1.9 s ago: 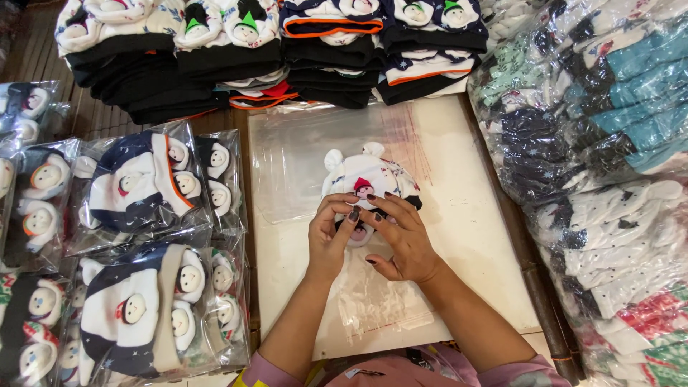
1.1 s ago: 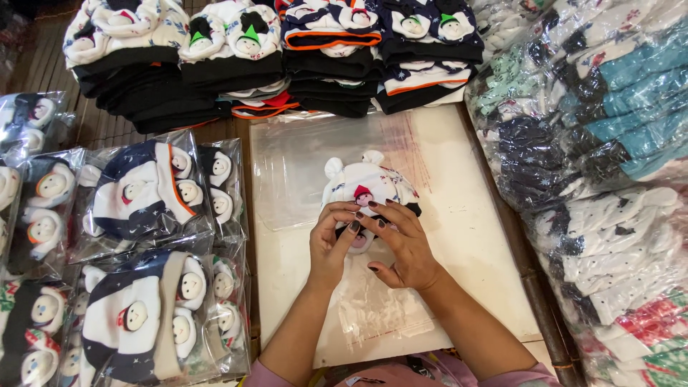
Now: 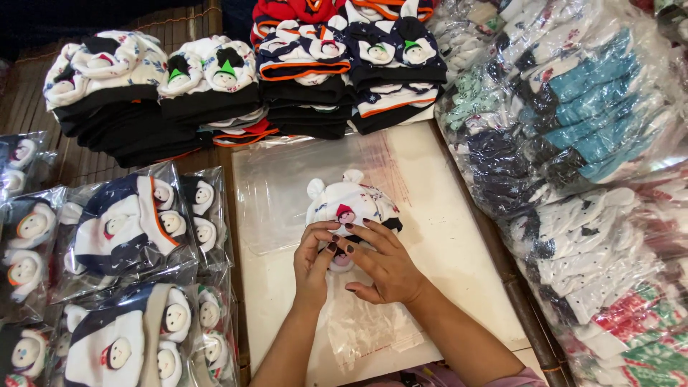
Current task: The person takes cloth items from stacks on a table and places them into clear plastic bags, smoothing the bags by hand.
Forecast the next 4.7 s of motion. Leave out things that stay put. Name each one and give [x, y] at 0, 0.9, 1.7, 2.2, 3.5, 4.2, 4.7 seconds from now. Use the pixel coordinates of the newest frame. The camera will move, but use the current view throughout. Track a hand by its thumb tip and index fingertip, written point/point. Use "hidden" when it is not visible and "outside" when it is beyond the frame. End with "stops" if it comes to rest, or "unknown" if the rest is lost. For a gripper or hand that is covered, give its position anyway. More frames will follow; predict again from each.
white patterned baby hat with matching booties: [349, 216] [347, 215] [351, 220] [349, 218] [340, 212] [377, 194] [343, 210]
left hand: [335, 245]/[340, 247] [348, 241]/[349, 216] [325, 237]/[320, 214] [329, 235]/[303, 235] [326, 236]/[322, 213] [333, 236]/[341, 223] [316, 225]/[311, 217]
right hand: [346, 288]/[342, 247] [363, 240]/[365, 208] [410, 202]/[410, 183] [378, 212]/[405, 207] [349, 242]/[348, 219] [408, 197]/[406, 198] [387, 209]/[385, 193]

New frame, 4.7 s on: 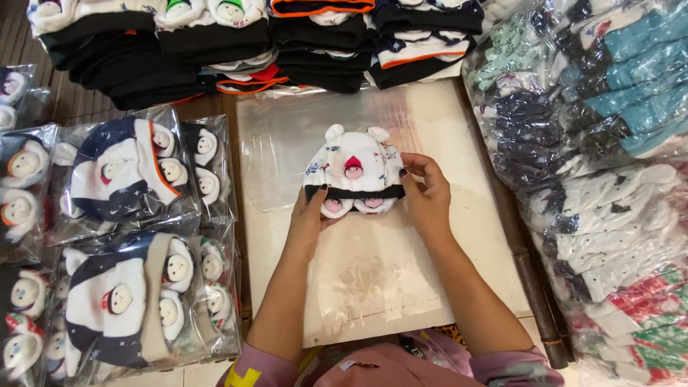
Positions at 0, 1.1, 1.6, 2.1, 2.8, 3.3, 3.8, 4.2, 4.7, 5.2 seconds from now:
white patterned baby hat with matching booties: [354, 172] [354, 174] [354, 175] [340, 165] [343, 166] [352, 171] [351, 169] [344, 190] [430, 139] [443, 133]
clear plastic bag: [375, 273] [375, 273] [375, 273] [375, 273] [375, 273] [375, 273] [375, 273] [375, 273] [392, 277] [423, 266]
left hand: [325, 186]/[319, 178] [315, 184]/[321, 182] [313, 185]/[317, 182] [300, 185]/[306, 180] [320, 184]/[313, 178] [345, 200]/[329, 176] [336, 192]/[340, 182] [315, 188]/[297, 172] [393, 291]/[389, 247] [357, 263]/[361, 252]
right hand: [401, 174]/[401, 156] [360, 216]/[359, 210] [371, 217]/[377, 202] [379, 195]/[380, 190] [388, 175]/[402, 168] [378, 179]/[392, 173] [361, 217]/[351, 188] [380, 217]/[371, 207] [452, 161]/[456, 148] [462, 159]/[469, 143]

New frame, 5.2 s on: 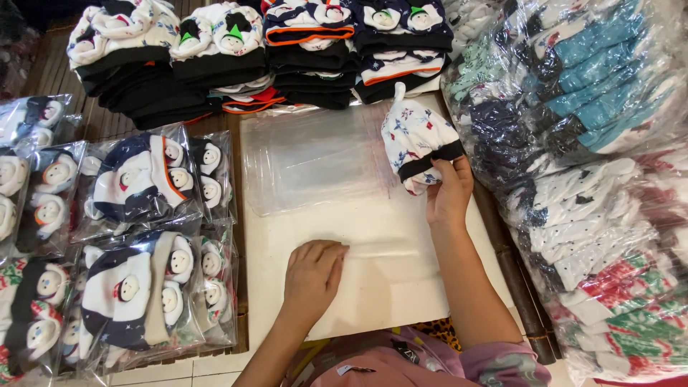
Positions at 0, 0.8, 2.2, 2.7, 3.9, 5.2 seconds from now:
white patterned baby hat with matching booties: [419, 140] [412, 143] [391, 271] [397, 257] [350, 239] [358, 249]
clear plastic bag: [382, 247] [371, 244] [358, 253] [364, 246] [345, 239] [353, 250]
left hand: [341, 259]/[344, 249] [330, 258]/[339, 243] [335, 256]/[339, 243] [334, 256]/[344, 243] [363, 269]/[372, 241] [335, 298]/[332, 280]
right hand: [438, 163]/[444, 149] [426, 162]/[438, 155] [439, 288]/[433, 277] [434, 277]/[431, 267] [374, 276]/[369, 262] [401, 265]/[397, 254]

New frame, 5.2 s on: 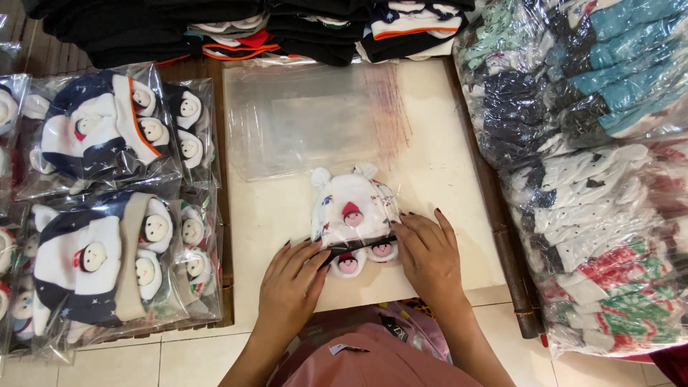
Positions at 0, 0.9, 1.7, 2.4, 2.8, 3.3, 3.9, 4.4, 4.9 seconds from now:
white patterned baby hat with matching booties: [354, 219] [359, 212] [363, 208] [357, 199] [353, 206] [349, 208] [346, 207] [344, 206] [353, 204]
clear plastic bag: [354, 220] [357, 215] [358, 216] [354, 207] [354, 208] [349, 208] [346, 206] [344, 205] [353, 202]
left hand: [327, 269]/[325, 251] [325, 249]/[323, 230] [333, 228]/[325, 190] [332, 235]/[324, 197] [320, 263]/[306, 217] [319, 258]/[320, 235] [312, 256]/[304, 226] [308, 253]/[298, 226] [315, 251]/[309, 236]
right hand: [398, 238]/[396, 226] [377, 267]/[384, 241] [373, 243]/[377, 244] [358, 222]/[353, 223] [386, 259]/[386, 241] [401, 235]/[399, 213] [399, 237]/[395, 213] [399, 237]/[396, 211] [407, 235]/[414, 221]

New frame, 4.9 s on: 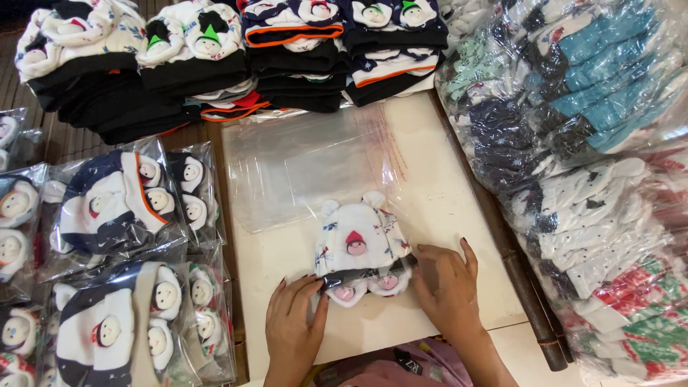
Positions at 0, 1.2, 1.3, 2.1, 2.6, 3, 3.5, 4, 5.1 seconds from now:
left hand: [327, 299]/[319, 285] [328, 305]/[316, 281] [326, 304]/[315, 282] [327, 302]/[319, 289] [327, 301]/[318, 296] [321, 306]/[317, 286] [324, 300]/[320, 286] [327, 301]/[323, 289] [371, 288]/[377, 253]
right hand: [417, 272]/[422, 258] [417, 279]/[418, 266] [416, 277]/[419, 268] [416, 278]/[424, 251] [418, 267]/[420, 259] [420, 278]/[418, 251] [424, 269]/[429, 250] [420, 264]/[420, 241] [380, 305]/[372, 275]

